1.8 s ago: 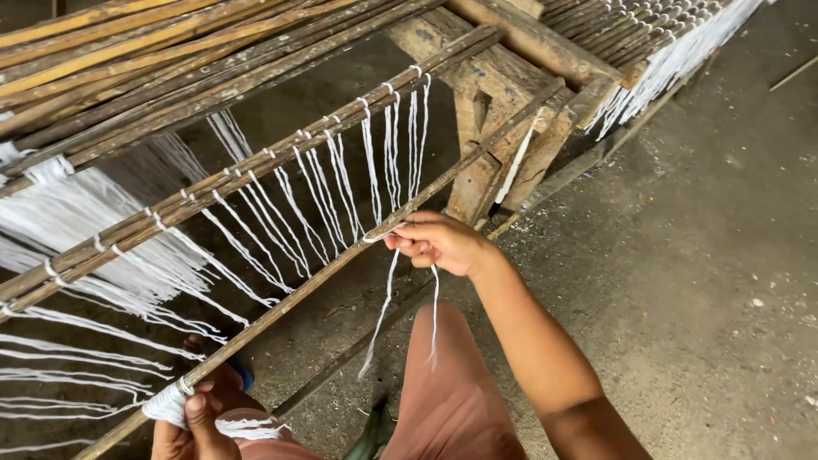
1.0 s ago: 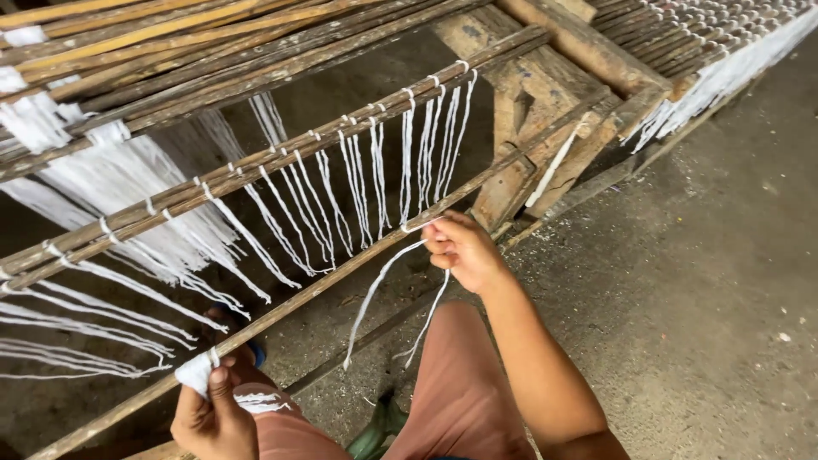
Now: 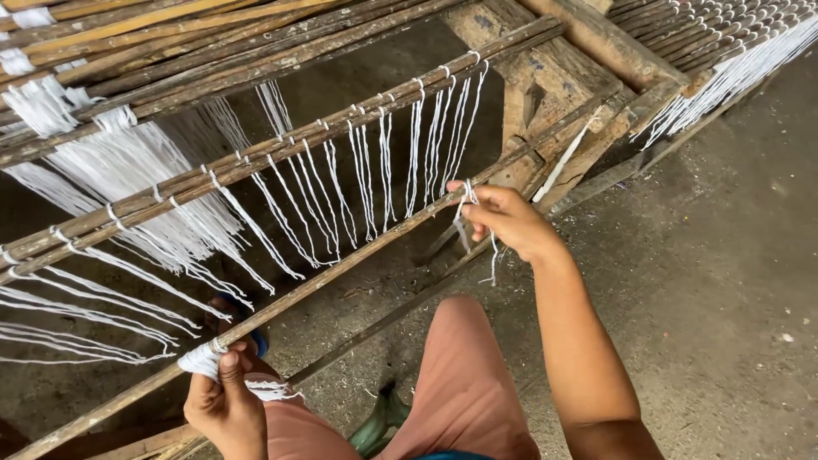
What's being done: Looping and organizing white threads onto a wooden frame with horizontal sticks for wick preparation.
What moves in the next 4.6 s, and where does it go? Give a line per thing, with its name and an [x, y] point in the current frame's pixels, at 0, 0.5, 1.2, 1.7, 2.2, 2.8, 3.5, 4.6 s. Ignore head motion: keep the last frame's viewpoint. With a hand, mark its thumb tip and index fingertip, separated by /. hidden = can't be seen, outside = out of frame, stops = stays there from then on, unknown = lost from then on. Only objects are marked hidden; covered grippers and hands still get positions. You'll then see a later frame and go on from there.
bundle of white threads: [202, 360] [196, 365] [200, 365] [236, 338] [226, 340] [230, 340] [211, 356] [207, 360]
right hand: [464, 211]/[453, 212] [488, 176]/[489, 186] [530, 155]/[530, 161] [368, 328]/[365, 323] [252, 335]/[247, 326] [268, 317]/[266, 325] [398, 253]/[403, 285] [471, 211]/[448, 235]

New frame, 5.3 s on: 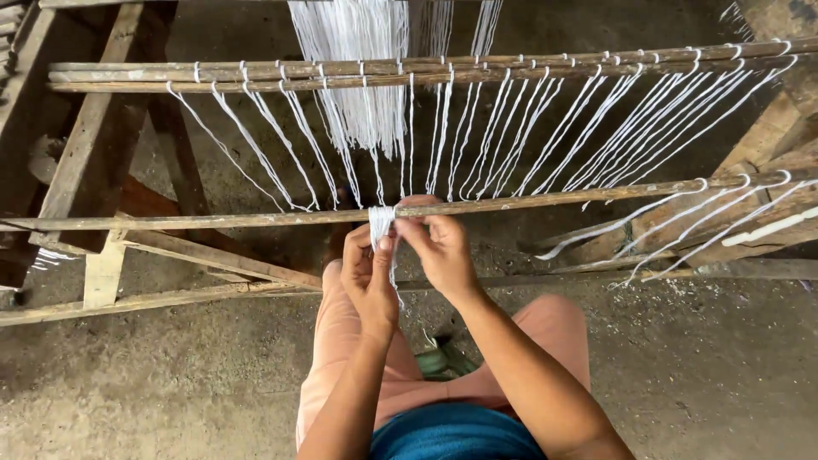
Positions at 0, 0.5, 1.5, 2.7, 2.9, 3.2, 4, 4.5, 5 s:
bundle of white threads: [381, 224] [382, 225] [371, 226] [360, 228] [359, 227] [361, 229] [383, 221] stops
left hand: [384, 239]/[389, 242] [383, 239]/[387, 239] [380, 242]/[381, 241] [375, 237]/[373, 252] [375, 237]/[374, 245] [377, 239]/[375, 251] [381, 240]/[390, 235] [377, 244]/[388, 239] [375, 243]/[380, 237]
right hand: [396, 228]/[395, 226] [406, 226]/[405, 220] [544, 219]/[538, 249] [632, 210]/[601, 246] [633, 204]/[589, 238] [596, 226]/[552, 246] [394, 225]/[392, 218] [429, 228]/[420, 219] [411, 224]/[404, 232]

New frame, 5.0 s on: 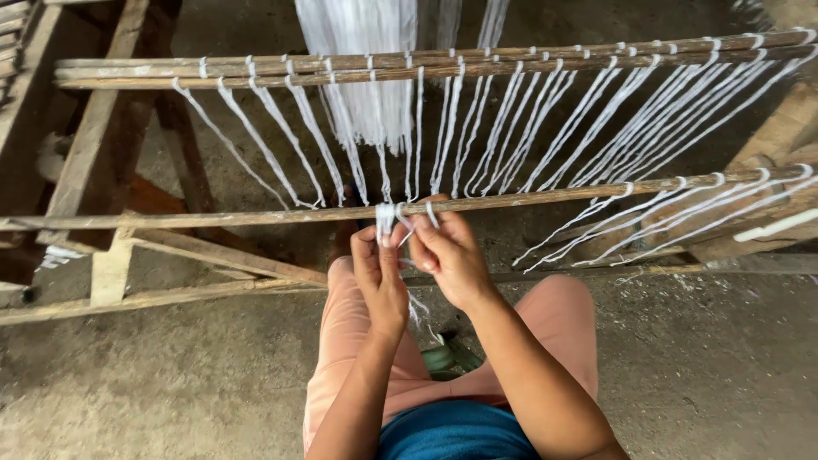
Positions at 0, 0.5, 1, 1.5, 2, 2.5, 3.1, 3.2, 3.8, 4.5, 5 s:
right hand: [418, 220]/[411, 227] [532, 208]/[503, 221] [523, 224]/[494, 242] [476, 249]/[469, 266] [412, 290]/[414, 312] [401, 222]/[398, 219] [450, 217]/[449, 213] [453, 219]/[451, 216] [412, 257]/[403, 271] [408, 242]/[411, 230] [418, 220]/[416, 219]

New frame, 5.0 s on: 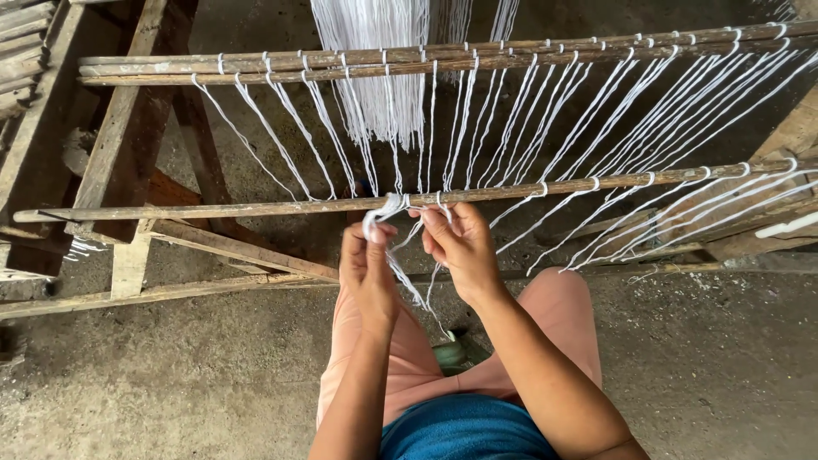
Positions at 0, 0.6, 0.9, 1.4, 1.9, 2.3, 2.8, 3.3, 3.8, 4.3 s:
bundle of white threads: [386, 213] [357, 215] [358, 214] [362, 212] [364, 217] [362, 214] [299, 215] [300, 220] [307, 217] [279, 214]
left hand: [376, 228]/[386, 233] [365, 225]/[377, 232] [366, 225]/[378, 233] [368, 225]/[380, 231] [367, 231]/[379, 233] [367, 230]/[373, 222] [312, 221]/[315, 213] [310, 233]/[323, 219] [299, 239]/[307, 230] [253, 226]/[263, 221]
right hand: [426, 215]/[423, 213] [471, 202]/[442, 209] [495, 195]/[458, 209] [437, 278]/[438, 285] [378, 238]/[379, 208] [371, 222]/[371, 213] [386, 210]/[359, 221] [388, 261]/[380, 268] [359, 273]/[360, 282] [347, 235]/[332, 235]

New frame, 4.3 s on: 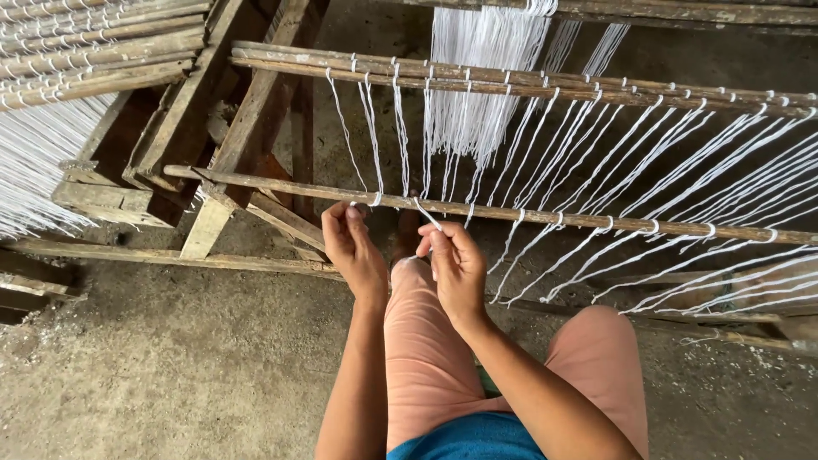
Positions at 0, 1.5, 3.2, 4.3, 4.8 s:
light brown wooden stick: [498, 213] [498, 213] [532, 162] [527, 102] [527, 102]
grey wooden stick: hidden hidden hidden outside [583, 56]
bundle of white threads: hidden hidden hidden outside [524, 60]
left hand: [346, 209]/[355, 206] [331, 217]/[336, 216] [297, 156]/[285, 127] [310, 250]/[286, 222] [355, 6]/outside
right hand: [434, 233]/[419, 230] [383, 213]/[372, 219] outside outside unknown

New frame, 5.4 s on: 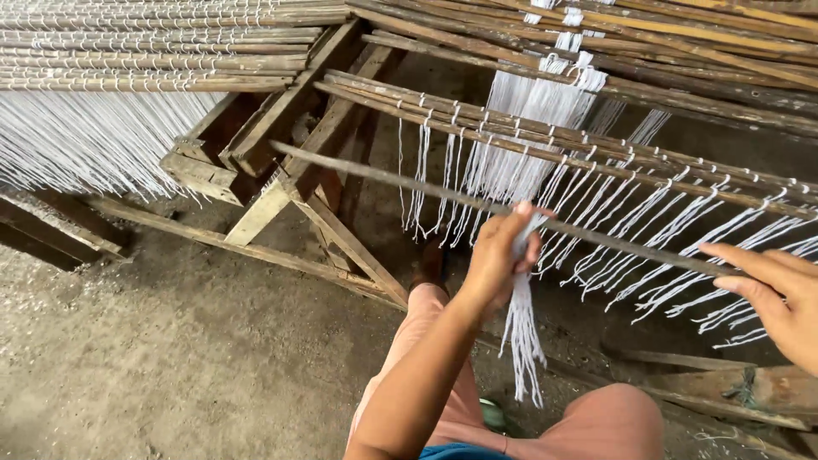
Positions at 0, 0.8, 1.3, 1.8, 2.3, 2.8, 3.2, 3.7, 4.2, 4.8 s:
grey wooden stick: [562, 227] [563, 269] stops
bundle of white threads: [525, 243] [558, 270] [556, 269] [558, 270] [537, 254] [506, 258] [495, 254] [512, 260] [529, 266] [528, 266]
left hand: [530, 208]/[554, 220] [557, 284]/[558, 286] [553, 281]/[559, 288] [566, 283]/[563, 290] [534, 264]/[538, 268] [516, 274]/[517, 274] [511, 267]/[509, 268] [526, 280]/[518, 291] [524, 278]/[533, 289] [525, 281]/[530, 288]
right hand: [726, 279]/[708, 242] [645, 301]/[635, 290] [592, 283]/[587, 279] [564, 275]/[564, 271] [610, 284]/[609, 267] outside/[790, 346] outside [706, 369]/[673, 363] [535, 272]/[536, 270] [589, 285]/[583, 274]

